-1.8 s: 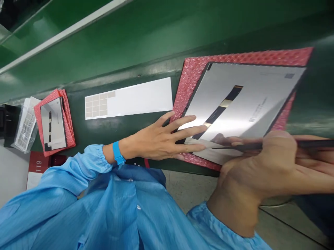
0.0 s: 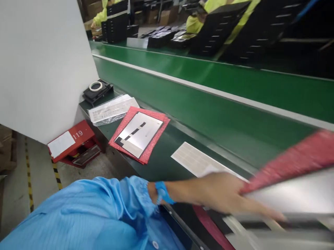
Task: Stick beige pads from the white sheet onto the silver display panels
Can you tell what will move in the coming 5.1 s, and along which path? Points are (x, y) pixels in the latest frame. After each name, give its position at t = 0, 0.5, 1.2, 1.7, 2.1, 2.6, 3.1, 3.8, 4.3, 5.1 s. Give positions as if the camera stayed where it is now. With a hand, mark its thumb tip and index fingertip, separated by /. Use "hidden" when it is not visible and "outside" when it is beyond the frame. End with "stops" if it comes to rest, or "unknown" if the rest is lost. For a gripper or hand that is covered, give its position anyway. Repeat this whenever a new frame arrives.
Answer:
silver display panel on pink bubble wrap: hidden (140, 131) (138, 135) (149, 136) (210, 92) (215, 90) (175, 32) stops
stack of display panels in pink bubble wrap: (139, 134) (139, 134) (143, 147) (148, 146) (200, 109) (203, 102) (175, 40) stops
black tweezers: hidden hidden hidden (173, 168) (213, 180) (316, 210) (276, 182) (278, 175) (291, 178) (288, 176)
left hand: (299, 238)/(235, 209) (133, 130)/(129, 132) (138, 130)/(130, 131) (146, 133)/(145, 129) (183, 95)/(179, 96) (196, 91)/(192, 96) (248, 179)/(234, 171) (212, 172)/(219, 161) (216, 176)/(224, 167) (215, 176)/(225, 167)

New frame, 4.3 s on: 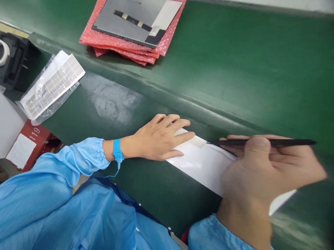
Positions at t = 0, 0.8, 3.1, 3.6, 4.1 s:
black tweezers: (261, 142) (258, 141) hidden hidden (303, 138)

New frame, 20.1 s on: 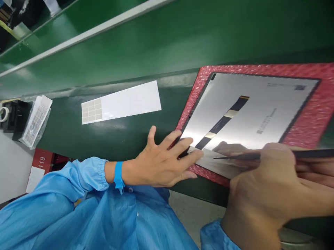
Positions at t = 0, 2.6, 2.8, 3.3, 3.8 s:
silver display panel on pink bubble wrap: (250, 122) (78, 130) stops
black tweezers: (277, 155) (182, 117) (149, 98) (133, 113) (136, 112)
left hand: (191, 170)/(198, 154) (136, 136)/(130, 124) (133, 130)/(133, 119) (129, 131)/(127, 114) (129, 131)/(128, 115)
right hand: (264, 149)/(263, 150) (162, 110)/(186, 111) (140, 97)/(159, 99) (125, 111)/(135, 111) (128, 114)/(136, 113)

